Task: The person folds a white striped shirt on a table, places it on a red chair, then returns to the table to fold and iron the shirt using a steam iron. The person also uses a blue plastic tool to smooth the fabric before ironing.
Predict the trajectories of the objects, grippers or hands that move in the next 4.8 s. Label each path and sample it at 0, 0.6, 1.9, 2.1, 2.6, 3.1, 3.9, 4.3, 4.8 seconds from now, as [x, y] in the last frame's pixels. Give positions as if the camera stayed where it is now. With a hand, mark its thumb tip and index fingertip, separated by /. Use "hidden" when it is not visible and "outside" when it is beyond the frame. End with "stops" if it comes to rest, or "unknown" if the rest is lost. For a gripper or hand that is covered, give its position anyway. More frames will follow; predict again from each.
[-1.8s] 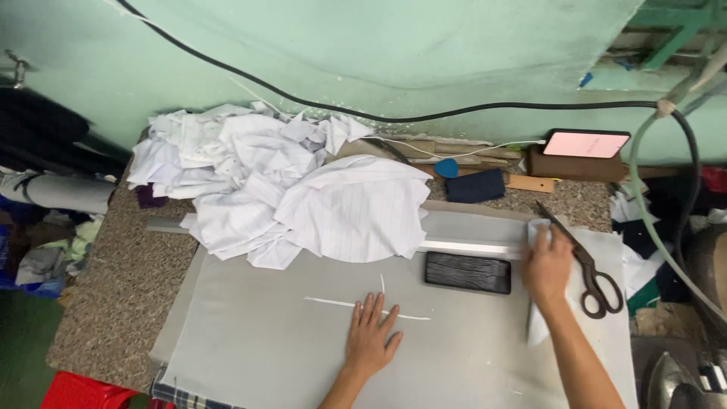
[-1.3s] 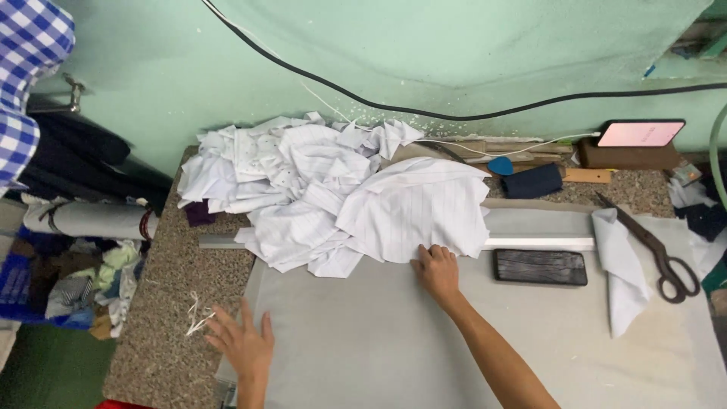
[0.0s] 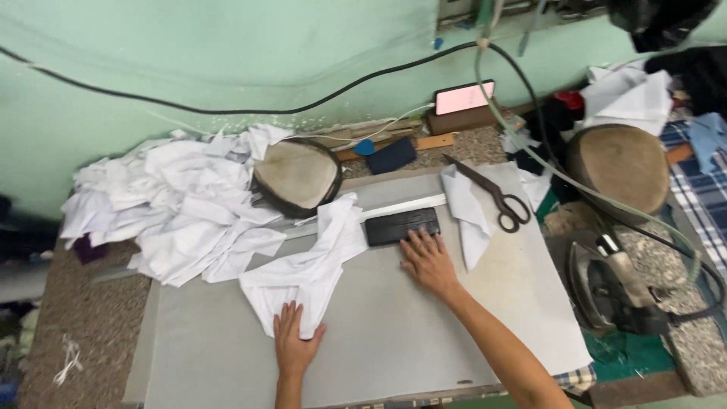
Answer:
white striped shirt piece: [307, 270] [303, 318] [330, 262] [339, 277] [341, 302] [332, 329] [338, 318] [351, 292] [347, 284]
left hand: [323, 326]/[302, 306] [295, 389]/[305, 370] [233, 323]/[240, 315] [262, 344]/[273, 337] [293, 389]/[287, 366] outside [250, 395]/[251, 387] [278, 317]/[261, 298] [361, 357]/[365, 322]
right hand: [404, 263]/[403, 242] [357, 293]/[340, 281] [475, 301]/[466, 292] [462, 327]/[457, 317] [446, 372]/[446, 347] [442, 404]/[440, 396] [442, 381]/[439, 373] [443, 297]/[452, 283] [406, 341]/[420, 318]

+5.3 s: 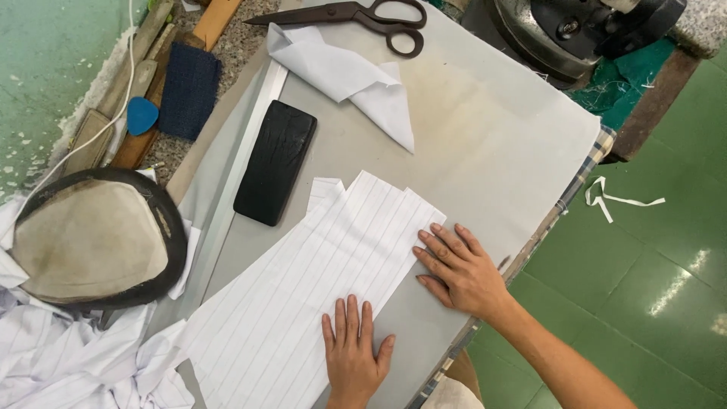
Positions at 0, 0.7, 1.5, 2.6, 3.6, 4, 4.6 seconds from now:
white striped shirt piece: [307, 290] [309, 307] outside [356, 345] [340, 316] [329, 316] [350, 344]
left hand: [393, 337]/[367, 303] [283, 306]/[239, 274] outside [309, 396]/[280, 386] [204, 378]/[186, 367] [299, 396]/outside outside
right hand: [417, 278]/[413, 249] [339, 258]/[317, 234] [383, 267]/[350, 312] [413, 271]/[393, 242] [389, 209]/[380, 188] [457, 258]/[439, 258] [487, 239]/[464, 252]

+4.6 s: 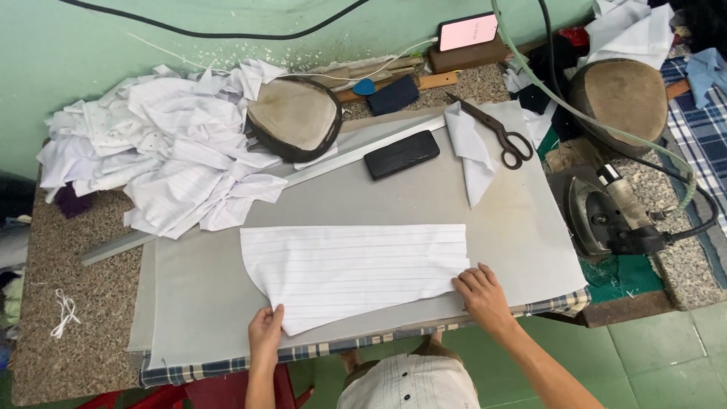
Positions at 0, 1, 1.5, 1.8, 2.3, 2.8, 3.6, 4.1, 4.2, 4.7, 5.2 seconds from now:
white striped shirt piece: [350, 270] [348, 269] [354, 264] [352, 267] [359, 267] [352, 266] [356, 266] stops
left hand: [281, 306]/[281, 317] [327, 289]/[323, 274] [315, 271]/[318, 264] unknown
right hand: [474, 286]/[456, 280] [474, 264]/[466, 251] [464, 260]/[455, 246] [461, 259]/[453, 246] [447, 259]/[445, 248] [458, 272]/[452, 260] [439, 291]/[436, 283] [406, 269]/[406, 249] stops

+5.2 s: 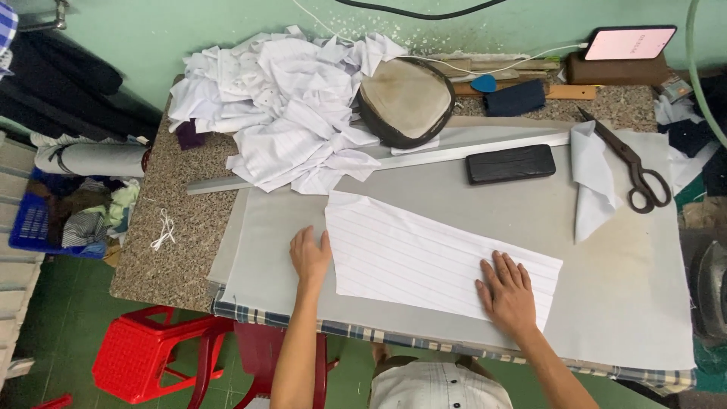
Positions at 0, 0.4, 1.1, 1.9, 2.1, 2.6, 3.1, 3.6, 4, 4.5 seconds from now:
left hand: [327, 233]/[313, 226] [355, 270]/[350, 274] [350, 281]/[344, 279] [369, 241]/[366, 234] [376, 265]/[372, 261] [369, 288]/[366, 284] [414, 294]/[407, 287] [408, 289]/[396, 291] [400, 284]/[389, 286] [411, 279]/[402, 274]
right hand: [479, 284]/[485, 261] [498, 332]/[496, 312] [532, 320]/[522, 311] [478, 288]/[479, 280] [483, 293]/[482, 287] [500, 320]/[509, 319] [494, 315]/[497, 307] [485, 312]/[490, 302] [487, 312]/[490, 302] [589, 326]/[595, 316]

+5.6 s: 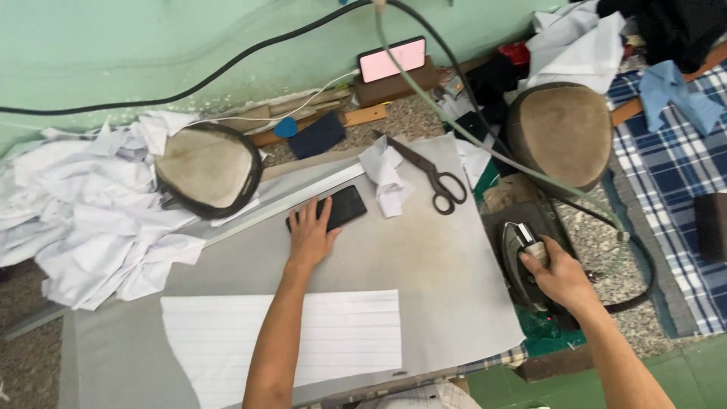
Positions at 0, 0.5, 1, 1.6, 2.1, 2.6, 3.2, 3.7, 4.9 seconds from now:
black rectangular weight block: [329, 211] [168, 336] [99, 395] [104, 390] [183, 334] [257, 256] stops
steam iron: [536, 267] [343, 343] [177, 383] [275, 370] [432, 362] [452, 284] [441, 279] [437, 275] [397, 296]
white scrap cloth: [386, 176] [386, 176] [386, 176] [386, 176] [386, 176] [347, 171] [215, 209] [211, 220] [211, 220]
left hand: [338, 227]/[328, 198] [188, 351]/[161, 336] [121, 393]/[94, 395] [124, 394]/[92, 396] [199, 349]/[171, 335] [333, 210]/[312, 200] [162, 226]/[154, 230] [237, 377]/[230, 364] [248, 360]/[235, 370]
right hand: [519, 255]/[539, 239] [313, 358]/[333, 337] outside/[166, 383] [240, 379]/[269, 361] [416, 350]/[439, 344] [434, 273]/[454, 256] [442, 288]/[458, 257] [429, 259]/[449, 243] [341, 376]/[346, 351]

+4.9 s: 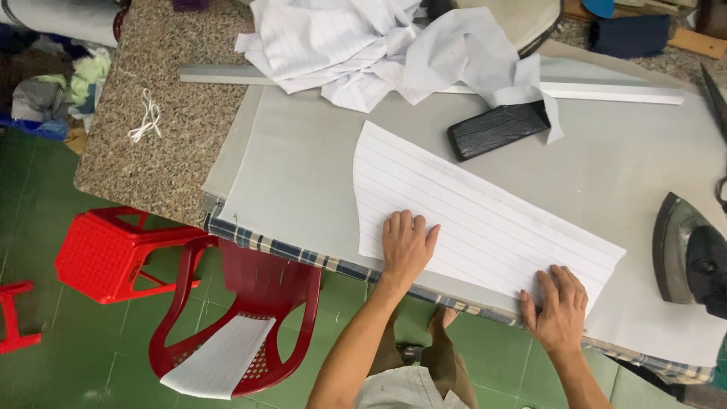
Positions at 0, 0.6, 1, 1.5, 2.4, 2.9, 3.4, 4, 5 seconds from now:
white striped shirt piece: [477, 227] [456, 229] stops
black rectangular weight block: [498, 130] [499, 128] [501, 136] [499, 135] [532, 284] [554, 287] [548, 286] stops
steam iron: [693, 252] outside [723, 247] [724, 257] [724, 257] [726, 258] [712, 236] [480, 205] [421, 146]
left hand: [438, 226]/[418, 228] [500, 163]/[491, 131] [515, 157]/[509, 131] [516, 167]/[503, 136] [554, 306]/[559, 277] [569, 284]/[563, 245] [490, 223]/[478, 189] [405, 199]/[381, 173] [406, 202]/[373, 180]
right hand: [523, 293]/[541, 273] [726, 292]/outside [719, 291]/outside [595, 302]/[601, 268] [605, 297]/[610, 274] outside outside [455, 212]/[463, 182] [394, 135]/[412, 124]

